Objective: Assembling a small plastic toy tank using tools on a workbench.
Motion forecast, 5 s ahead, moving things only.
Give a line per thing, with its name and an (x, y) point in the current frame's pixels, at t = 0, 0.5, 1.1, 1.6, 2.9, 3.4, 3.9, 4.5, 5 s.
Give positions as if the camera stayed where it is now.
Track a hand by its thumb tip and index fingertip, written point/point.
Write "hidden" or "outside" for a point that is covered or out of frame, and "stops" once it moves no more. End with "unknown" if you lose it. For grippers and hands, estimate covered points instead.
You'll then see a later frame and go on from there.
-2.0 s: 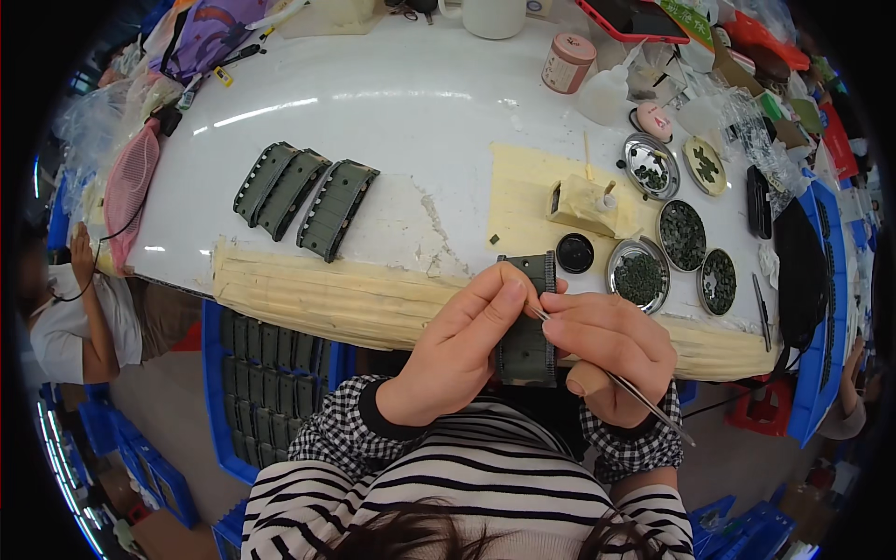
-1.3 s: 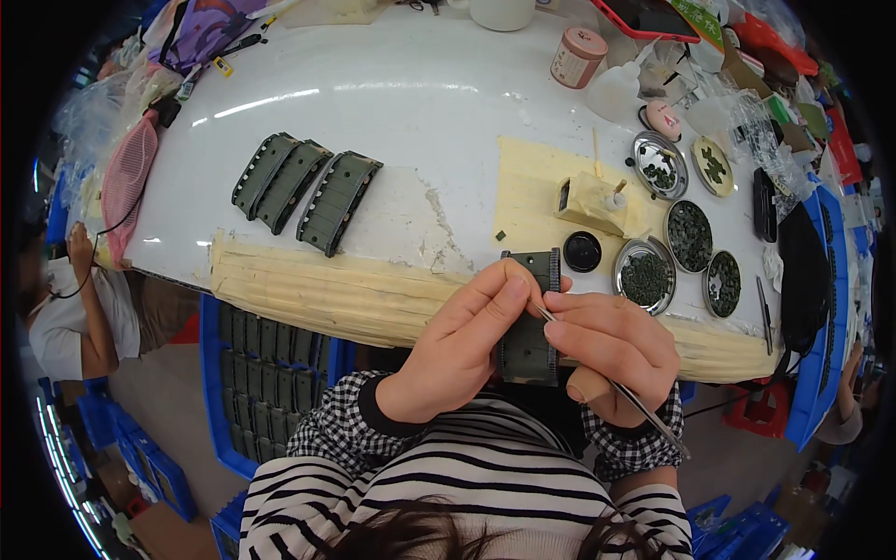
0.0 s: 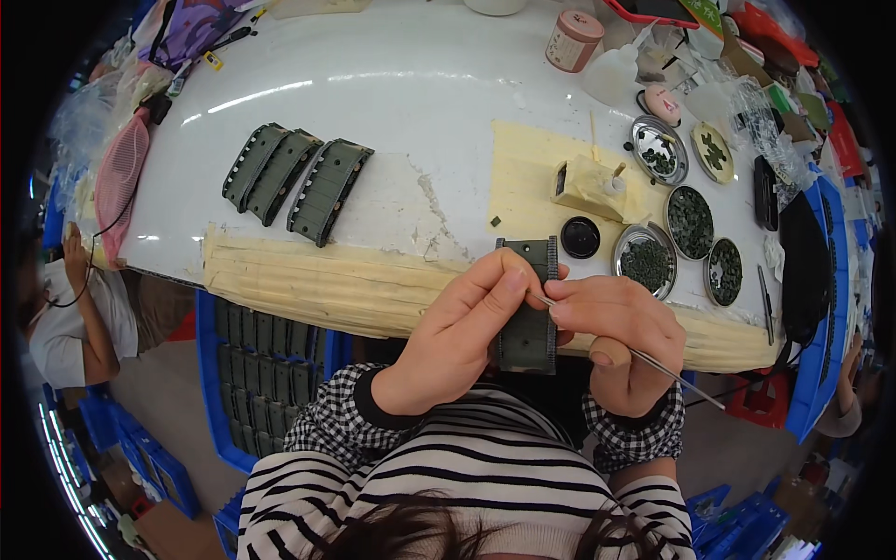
green toy tank hull with tracks: (528, 307) (489, 285) (458, 285) (452, 265) (458, 271) (457, 274) (456, 275) stops
metal tweezers: (634, 353) (676, 285) (652, 273) (676, 310) (637, 327) (632, 342) (624, 358) (621, 365) (615, 368)
left hand: (511, 270)/(542, 288) (501, 291)/(503, 220) (447, 278)/(450, 220) (447, 262)/(443, 214) (453, 266)/(448, 217) (454, 273)/(450, 220) (449, 275)/(450, 216) (450, 285)/(447, 220) unknown
right hand: (567, 346)/(560, 307) (647, 261)/(625, 254) (618, 250)/(604, 243) (644, 294)/(615, 278) (583, 313)/(563, 293) (576, 326)/(561, 303) (566, 346)/(557, 311) (576, 352)/(559, 320) (561, 357)/(554, 324)

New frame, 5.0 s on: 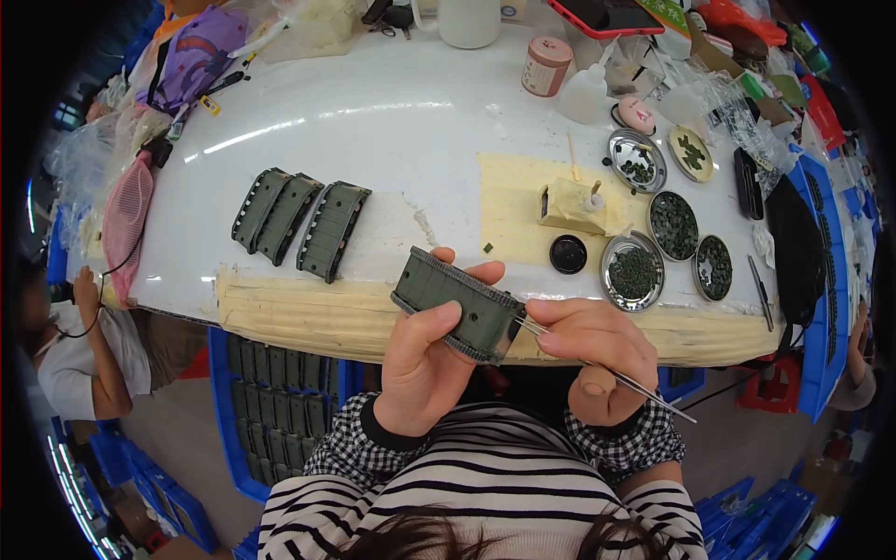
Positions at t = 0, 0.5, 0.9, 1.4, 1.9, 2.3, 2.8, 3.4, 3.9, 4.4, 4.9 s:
green toy tank hull with tracks: (457, 307) (455, 309) (457, 303) (454, 303) (457, 306) (453, 300) (449, 300) (453, 312) (459, 303) (487, 308) (548, 341)
metal tweezers: (606, 370) (604, 379) (602, 370) (599, 374) (595, 377) (592, 376) (589, 376) (642, 373) (680, 277) (677, 275) (640, 318)
right hand: (556, 365)/(545, 336) (554, 368)/(542, 344) (555, 366)/(544, 334) (554, 387)/(540, 336) (556, 374)/(540, 332) (547, 393)/(536, 333) (538, 402)/(530, 335) (617, 390)/(574, 349) (644, 264)/(640, 257) (638, 261)/(636, 254) (598, 322)/(570, 319)

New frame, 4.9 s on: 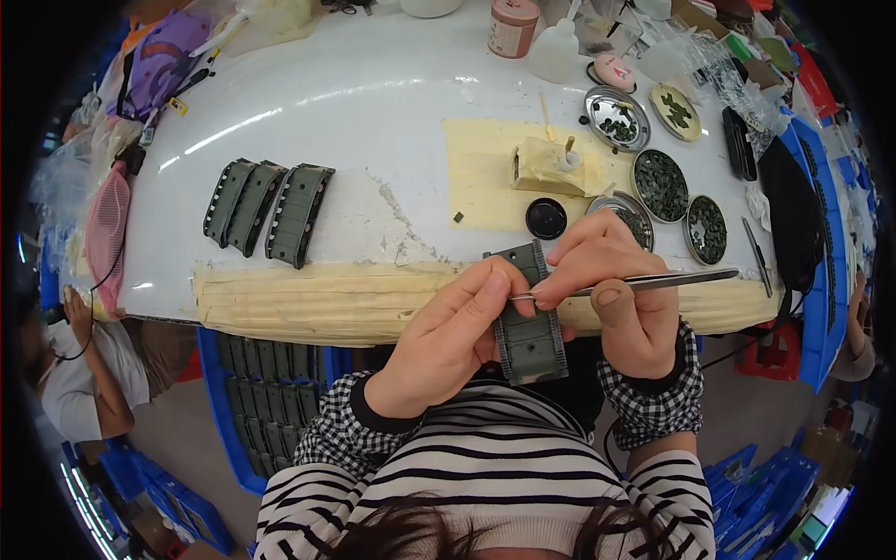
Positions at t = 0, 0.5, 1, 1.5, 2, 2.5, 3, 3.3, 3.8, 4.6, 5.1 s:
green toy tank hull with tracks: (526, 314) (515, 311) (513, 307) (512, 306) (446, 268) (419, 281) (415, 265) (421, 264) (422, 261) (421, 265) (412, 260)
metal tweezers: (626, 284) (617, 301) (611, 299) (607, 304) (643, 248) (620, 239) (631, 324) (592, 325) (587, 319) (578, 346) (615, 325)
left hand: (490, 269)/(527, 306) (475, 261)/(504, 303) (472, 257)/(504, 297) (475, 257)/(502, 295) (461, 286)/(410, 196) (415, 275)/(401, 225) (402, 250)/(411, 217) (410, 251)/(417, 217) (413, 246)/(419, 215) (411, 253)/(417, 217) (376, 248)/(406, 203)
right hand: (578, 290)/(547, 289) (556, 310)/(534, 292) (546, 310)/(528, 290) (541, 315)/(525, 290) (608, 225)/(582, 227) (573, 224)/(566, 220) (581, 326)/(550, 305) (527, 327)/(502, 309) (529, 318)/(499, 301) (511, 350)/(493, 318) (636, 351)/(540, 299)

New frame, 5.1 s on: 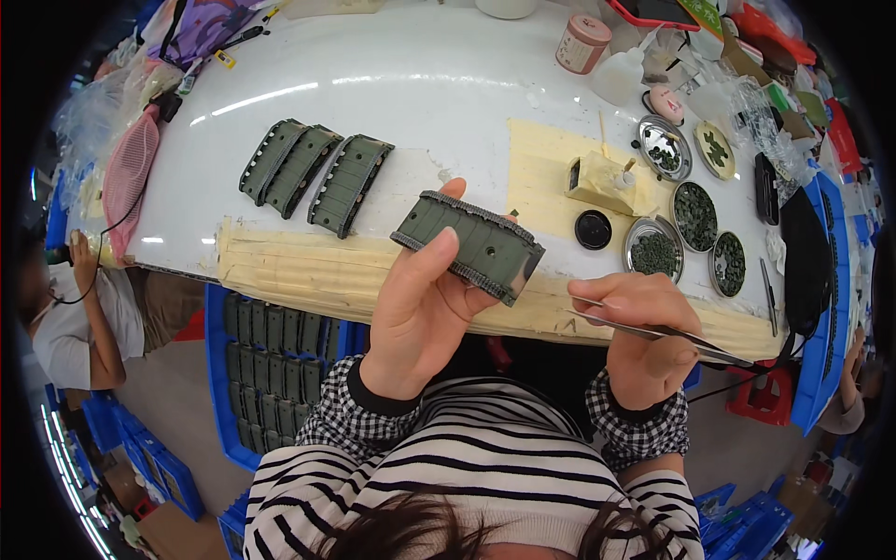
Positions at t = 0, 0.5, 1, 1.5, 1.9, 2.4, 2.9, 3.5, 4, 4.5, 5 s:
green toy tank hull with tracks: (468, 246) (474, 204) (481, 200) (495, 224) (500, 232) (496, 236) (495, 238) (497, 232) (484, 209) (565, 328) (545, 358)
metal tweezers: (661, 333) (674, 339) (660, 355) (613, 365) (612, 362) (607, 362) (604, 362) (622, 368) (634, 354) (671, 335) (746, 319)
left hand: (439, 228)/(466, 191) (390, 180)/(495, 198) (394, 177)/(501, 202) (409, 191)/(506, 208) (410, 198)/(502, 206) (407, 203)/(495, 206) (408, 207)/(491, 205) (414, 198)/(507, 211) (398, 186)/(506, 211) (422, 297)/(523, 226) (544, 375)/(573, 318)
right hand: (679, 357)/(592, 302) (708, 369)/(616, 299) (665, 383)/(601, 308) (549, 355)/(557, 306) (547, 342)/(549, 295) (549, 341)/(552, 292) (551, 336)/(552, 290) (565, 352)/(568, 305) (559, 358)/(569, 318) (561, 387)/(650, 332) (734, 251)/(730, 235)

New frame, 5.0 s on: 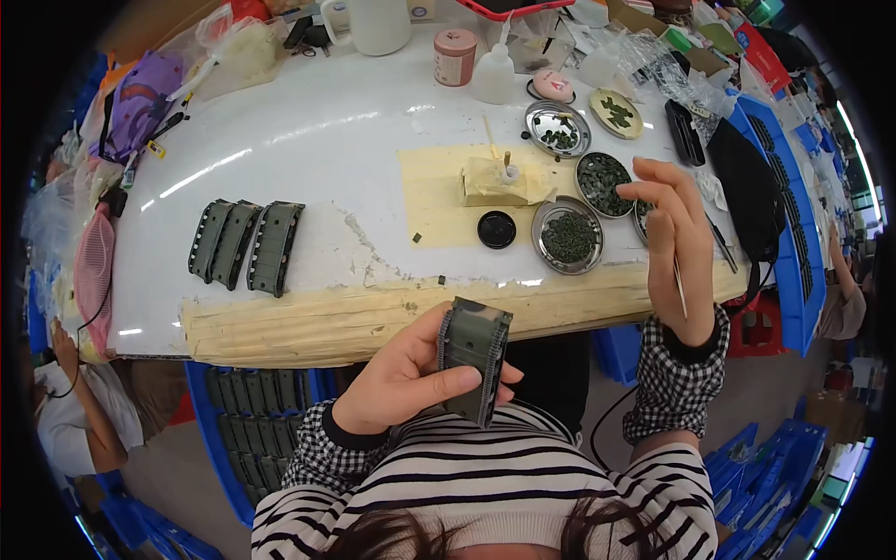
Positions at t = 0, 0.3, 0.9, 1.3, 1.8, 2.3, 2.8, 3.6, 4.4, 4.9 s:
green toy tank hull with tracks: (473, 361) (470, 348) (450, 316) (456, 317) (452, 317) (449, 319) (450, 319) (450, 320) (439, 289) (452, 309)
metal tweezers: (676, 266) (614, 193) (609, 177) (612, 179) (613, 170) (623, 172) (622, 172) (631, 174) (524, 354) (529, 370)
left hand: (474, 376)/(493, 318) (472, 356)/(485, 302) (460, 330)/(454, 281) stops
right hand: (641, 204)/(635, 189) (607, 193)/(600, 179) (600, 182)/(599, 171) (605, 182)/(603, 169) (594, 174)/(595, 161) (607, 176)/(614, 168) (606, 177)/(608, 167) (616, 176)/(616, 163) (483, 295)/(462, 279) (488, 315)/(466, 295)

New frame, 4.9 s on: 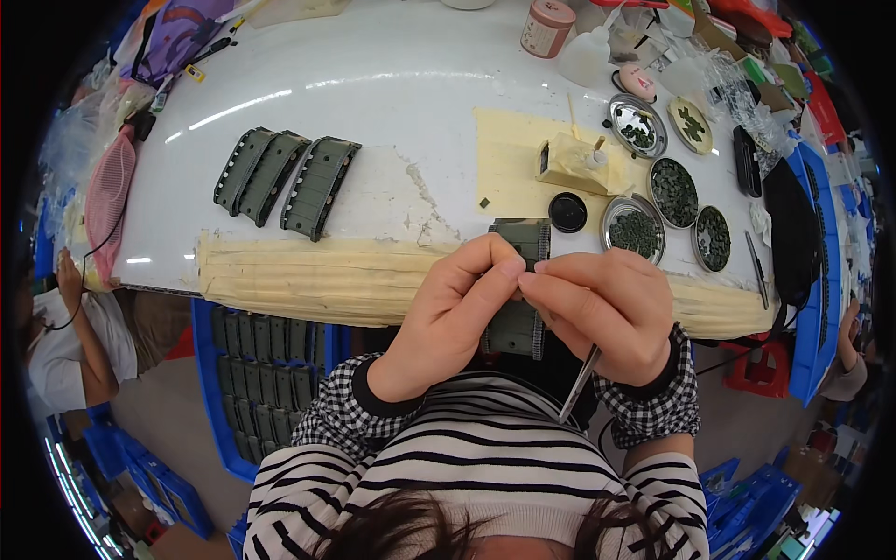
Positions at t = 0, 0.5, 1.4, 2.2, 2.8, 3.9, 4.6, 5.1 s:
green toy tank hull with tracks: (517, 287) (516, 286) (520, 290) (504, 285) (499, 281) (486, 260) (504, 285) (515, 281)
metal tweezers: (588, 367) (621, 313) (633, 326) (732, 252) (758, 258) (568, 347) (573, 335) (571, 349)
left hand: (512, 264)/(514, 288) (514, 303)/(471, 185) (515, 311)/(471, 187) (515, 298)/(489, 199) (510, 289)/(486, 202) (494, 259)/(512, 258) (510, 293)/(502, 205) (514, 293)/(509, 209)
right hand: (553, 301)/(541, 277) (568, 252)/(574, 233) (573, 272)/(572, 247) (712, 240)/(717, 236) (742, 233)/(743, 224) (538, 283)/(535, 254) (543, 263)/(543, 243) (546, 280)/(540, 250)

